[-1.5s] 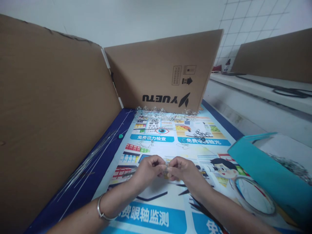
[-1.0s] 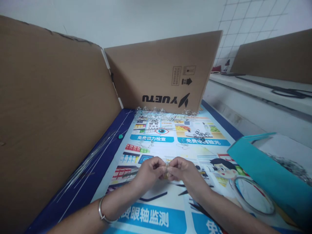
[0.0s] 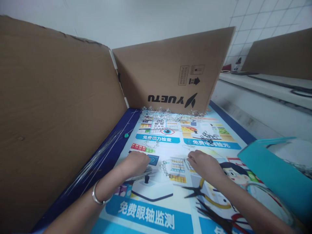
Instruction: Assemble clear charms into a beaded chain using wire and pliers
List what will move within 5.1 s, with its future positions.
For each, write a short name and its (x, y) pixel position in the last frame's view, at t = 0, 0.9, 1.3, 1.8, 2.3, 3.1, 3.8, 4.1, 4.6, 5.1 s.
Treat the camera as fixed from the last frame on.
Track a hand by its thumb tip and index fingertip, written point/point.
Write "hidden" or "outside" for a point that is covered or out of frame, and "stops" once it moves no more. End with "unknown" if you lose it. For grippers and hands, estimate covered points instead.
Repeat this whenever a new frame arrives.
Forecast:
clear beaded chain on thin wire: (167, 172) (167, 172) (167, 172) (169, 176) (168, 172) (167, 172) (168, 175) (170, 174) (171, 168) (173, 169)
left hand: (144, 164)/(144, 167) (147, 169)/(149, 170) (149, 170)/(151, 170) (163, 182)/(168, 176) (158, 173)/(158, 178) (154, 173)/(156, 180) (157, 176)/(157, 183) (161, 177)/(161, 181) (160, 171)/(162, 174) (171, 169)/(170, 171)
right hand: (191, 158)/(193, 162) (186, 162)/(186, 165) (184, 165)/(184, 170) (173, 184)/(172, 189) (177, 180)/(175, 182) (177, 181)/(175, 185) (176, 183)/(172, 187) (179, 179)/(175, 185) (181, 173)/(176, 176) (174, 169)/(177, 171)

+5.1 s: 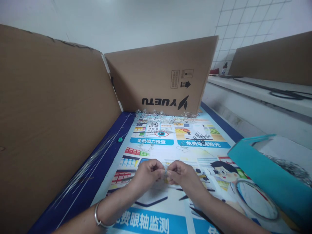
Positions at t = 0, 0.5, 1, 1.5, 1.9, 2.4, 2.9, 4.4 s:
clear beaded chain on thin wire: (166, 171) (166, 172) (167, 171) (160, 175) (160, 175) (160, 175) (160, 175) (165, 175)
left hand: (164, 172)/(163, 173) (166, 173)/(163, 174) (165, 174)/(163, 176) (151, 188)/(152, 185) (149, 185)/(151, 188) (147, 187)/(152, 189) (151, 189)/(153, 189) (156, 180)/(156, 185)
right hand: (167, 171)/(170, 173) (166, 171)/(171, 174) (168, 170)/(171, 172) (184, 162)/(182, 164) (183, 160)/(182, 165) (181, 157)/(183, 164) (182, 155)/(182, 162) (172, 176)/(173, 183)

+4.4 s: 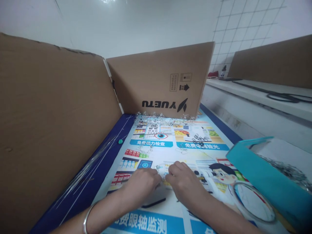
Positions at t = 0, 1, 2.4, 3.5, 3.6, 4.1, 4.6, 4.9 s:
left hand: (155, 181)/(154, 186) (156, 175)/(161, 179) (141, 173)/(139, 174) (142, 177)/(141, 181) (142, 176)/(142, 181) (155, 182)/(158, 185) (153, 177)/(153, 182) (156, 180)/(155, 185)
right hand: (169, 178)/(171, 184) (171, 174)/(167, 177) (184, 163)/(183, 169) (177, 166)/(178, 173) (176, 167)/(177, 173) (165, 183)/(160, 181) (171, 177)/(171, 184) (172, 182)/(168, 186)

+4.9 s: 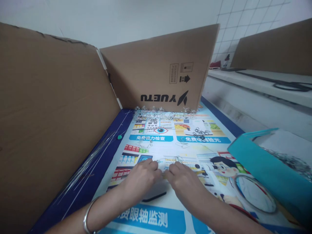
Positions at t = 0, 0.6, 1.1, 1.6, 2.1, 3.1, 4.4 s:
left hand: (156, 175)/(155, 179) (159, 173)/(162, 176) (165, 168)/(162, 169) (165, 168)/(162, 171) (142, 165)/(140, 168) (141, 172)/(141, 177) (151, 173)/(153, 177)
right hand: (172, 176)/(169, 181) (170, 176)/(167, 179) (164, 171)/(167, 173) (163, 170)/(167, 174) (184, 157)/(184, 161) (182, 156)/(185, 162) (171, 173)/(170, 178)

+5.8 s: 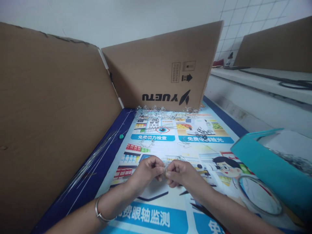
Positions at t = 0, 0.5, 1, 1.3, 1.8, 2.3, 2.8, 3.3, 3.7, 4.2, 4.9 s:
left hand: (167, 169)/(163, 168) (167, 167)/(164, 169) (143, 169)/(143, 170) (144, 168)/(143, 172) (144, 168)/(145, 171) (145, 170)/(145, 173) (145, 171)/(145, 173) (144, 172)/(144, 175) (146, 170)/(146, 174) (148, 177)/(148, 180) (151, 178)/(150, 180)
right hand: (166, 172)/(169, 174) (166, 172)/(169, 173) (187, 156)/(187, 160) (185, 156)/(187, 160) (186, 154)/(188, 160) (184, 156)/(185, 162) (179, 160)/(180, 166) (178, 162)/(179, 168) (176, 164)/(177, 170) (169, 177)/(168, 182) (167, 181)/(167, 186)

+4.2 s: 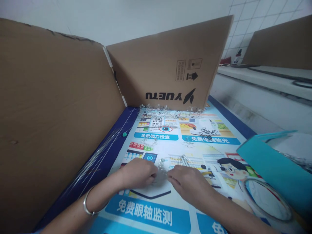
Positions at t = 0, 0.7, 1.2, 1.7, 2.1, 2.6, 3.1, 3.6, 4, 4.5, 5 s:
clear beaded chain on thin wire: (163, 170) (163, 172) (164, 168) (164, 168) (164, 168) (164, 168) (178, 167) (183, 159) (182, 160) (184, 158) (185, 159)
left hand: (151, 175)/(151, 178) (153, 177)/(153, 179) (142, 176)/(143, 179) (137, 185)/(137, 186) (136, 181)/(136, 184) (154, 184)/(153, 189) (171, 169)/(169, 172) (177, 164)/(178, 166) (177, 159)/(181, 161) (187, 158)/(181, 157) (185, 158)/(183, 158)
right hand: (172, 176)/(170, 182) (170, 180)/(170, 185) (161, 189)/(160, 194) (148, 185)/(149, 189) (168, 194)/(167, 194) (184, 194)/(183, 198) (190, 172)/(185, 175) (192, 164)/(190, 168) (188, 161)/(187, 162) (188, 156)/(187, 158) (188, 156)/(188, 156)

